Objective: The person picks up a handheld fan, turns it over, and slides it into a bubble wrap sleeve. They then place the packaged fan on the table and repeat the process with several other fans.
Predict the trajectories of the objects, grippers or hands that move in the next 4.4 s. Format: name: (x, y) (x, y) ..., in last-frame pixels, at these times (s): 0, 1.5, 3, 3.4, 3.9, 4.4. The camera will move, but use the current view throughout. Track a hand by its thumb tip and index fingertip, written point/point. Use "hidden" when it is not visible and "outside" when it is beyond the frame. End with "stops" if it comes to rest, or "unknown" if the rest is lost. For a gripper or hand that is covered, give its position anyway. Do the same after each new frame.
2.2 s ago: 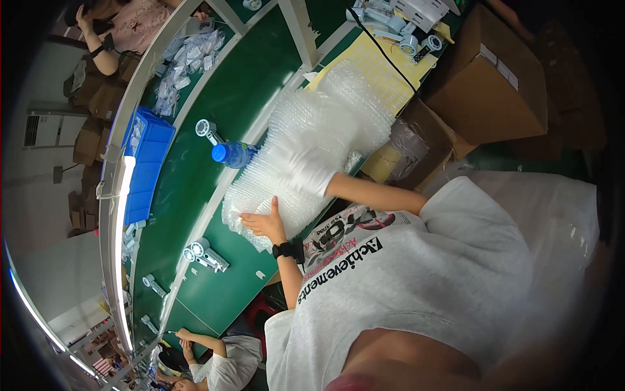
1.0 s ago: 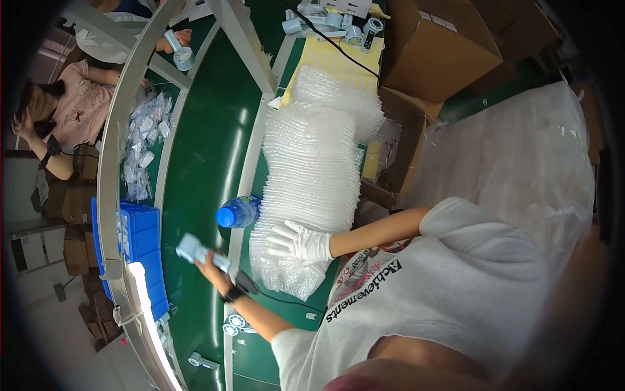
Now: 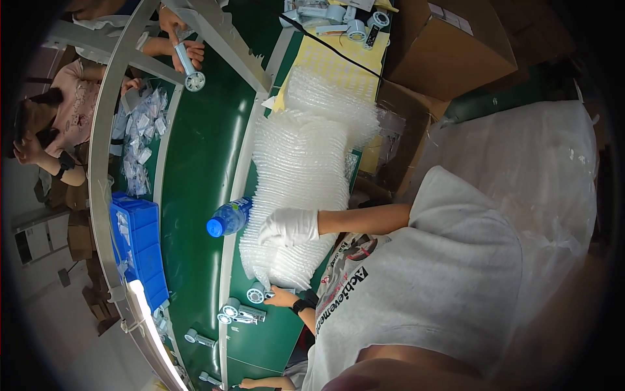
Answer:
light blue handheld fan: (262, 293) (246, 345) (215, 317) stops
light blue handheld fan: (199, 338) (199, 338) (202, 326) (199, 323) (215, 327) (210, 325)
left hand: (271, 286)/(262, 298) (245, 344)/(239, 333) (211, 319)/(209, 328) (201, 327)/(203, 320) (218, 339)/(214, 317) (212, 341)/(210, 312)
right hand: (272, 248)/(263, 250) (294, 272)/(284, 272) (295, 275)/(287, 274) (297, 269)/(289, 270) (291, 271)/(284, 271) (288, 272)/(280, 272)

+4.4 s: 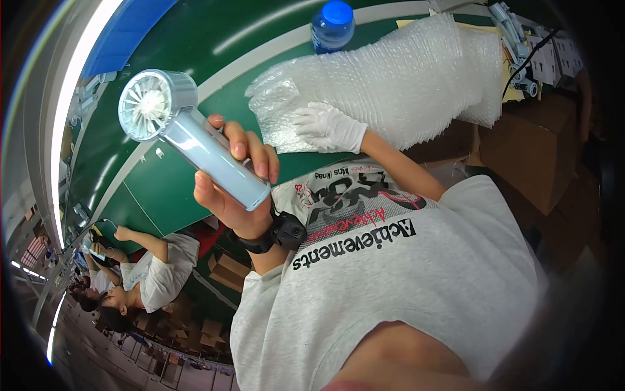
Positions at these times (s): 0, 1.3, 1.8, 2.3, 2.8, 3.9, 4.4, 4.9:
light blue handheld fan: (172, 131) (172, 131) (200, 116) (158, 167) outside outside (225, 190) (247, 157)
light blue handheld fan: (188, 134) (324, 91) (285, 58) (305, 80) (349, 127) stops
clear bubble wrap sleeve: hidden (291, 132) (289, 104) stops
left hand: (181, 178)/(217, 114) (272, 147)/(256, 128) (209, 119)/(207, 119) (168, 177)/(186, 139) outside outside (221, 193)/(236, 167) (230, 158)/(260, 137)
right hand: (309, 141)/(300, 133) (304, 104)/(298, 97) (296, 90)/(288, 69) (324, 103)/(332, 70) (439, 39)/outside unknown

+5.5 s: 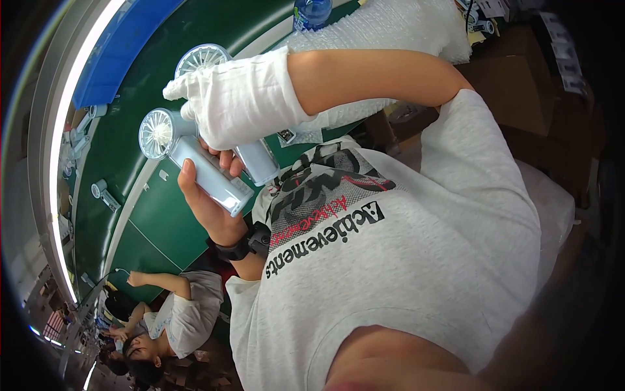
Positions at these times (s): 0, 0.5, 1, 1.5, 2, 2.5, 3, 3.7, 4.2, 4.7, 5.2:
light blue handheld fan: (190, 158) (186, 159) (189, 159) (180, 177) (197, 179) (195, 207) (202, 203) (257, 142) (242, 150) (241, 152) (228, 136)
light blue handheld fan: (228, 111) (227, 111) (227, 111) (266, 96) hidden hidden hidden hidden hidden hidden hidden
left hand: (184, 164)/(206, 143) (187, 169)/(205, 143) (188, 168)/(205, 143) (185, 181)/(191, 162) (200, 183)/(196, 162) (191, 217)/(191, 189) (211, 201)/(198, 187) (275, 158)/(229, 124) (265, 143)/(203, 141) (195, 146)/(229, 111) (177, 140)/(208, 101)
right hand: (229, 125)/(232, 124) (227, 128)/(226, 124) (230, 130)/(232, 128) (251, 129)/(245, 132) outside unknown

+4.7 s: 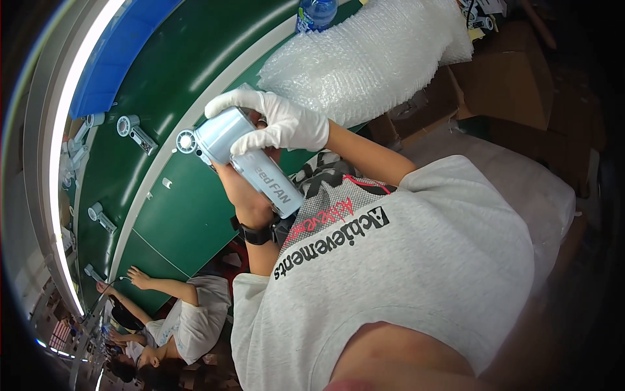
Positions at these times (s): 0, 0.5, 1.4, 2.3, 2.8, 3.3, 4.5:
light blue handheld fan: (248, 158) (235, 143) (322, 118) (222, 132) (233, 152) (231, 161) (246, 71)
left hand: (202, 152)/(237, 119) (185, 145)/(216, 108) (249, 127)/(225, 106) (216, 109)/(226, 116) (213, 127)/(229, 134) (211, 140)/(228, 143) (184, 82)/(224, 45)
right hand: (236, 155)/(217, 129) (294, 202)/(276, 209) (315, 109)/(303, 121) (477, 63)/(477, 59) (484, 43)/(481, 42) (480, 46)/(478, 42) (315, 120)/(308, 113)

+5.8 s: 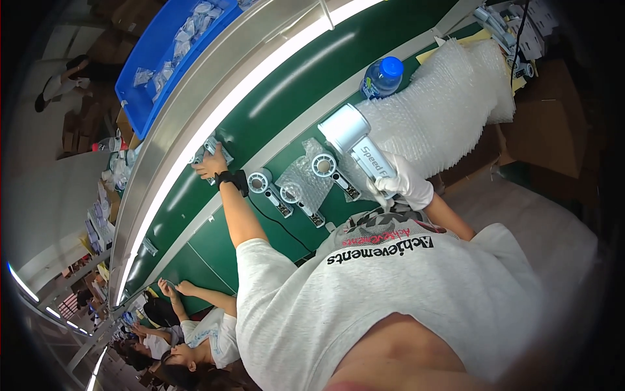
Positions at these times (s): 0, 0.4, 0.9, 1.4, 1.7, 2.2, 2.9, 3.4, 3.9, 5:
light blue handheld fan: (358, 145) (382, 135) (387, 149) (359, 172) (333, 191) (322, 216) (296, 231) (337, 254) hidden hidden
light blue handheld fan: (217, 149) (217, 172) (247, 223) stops
light blue handheld fan: (202, 164) (206, 183) (242, 235) stops
clear bubble wrap sleeve: (306, 181) (306, 181) (306, 181) (261, 192) (291, 239) (303, 242) (288, 236) (336, 252) hidden hidden
left hand: (218, 142)/(204, 150) (224, 175)/(216, 181) (280, 210)/(262, 197) (248, 207)/(247, 203) (311, 223)/(305, 226) (306, 227)/(307, 227) (311, 243)/(310, 244) (329, 266)/(330, 265) (285, 249)/(283, 248) (313, 297)/(318, 289)
right hand: (380, 185)/(363, 164) (390, 173)/(382, 161) (392, 181)/(389, 169) (372, 201)/(365, 188) (358, 209)/(346, 199) (344, 217)/(324, 207) (307, 234)/(308, 234) (351, 242)/(346, 246) (341, 237)/(335, 236) (197, 234)/(197, 219)

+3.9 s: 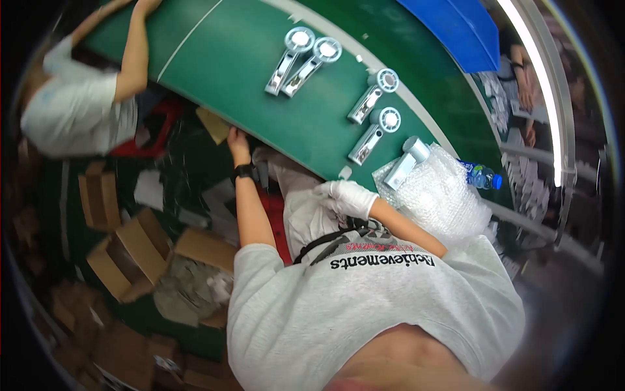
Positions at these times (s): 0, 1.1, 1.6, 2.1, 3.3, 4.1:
light blue handheld fan: hidden outside (504, 57) (552, 190) (560, 205) (540, 199)
left hand: (244, 126)/(243, 122) (236, 195)/(243, 196) (407, 65)/(411, 79) (488, 188)/(475, 157) (474, 114)/(485, 131) (490, 126)/(478, 118)
right hand: (330, 202)/(320, 193) (266, 7)/(282, 8) (469, 74)/(474, 58) (499, 149)/(493, 134) (504, 226)/(496, 205) (459, 202)/(470, 170)

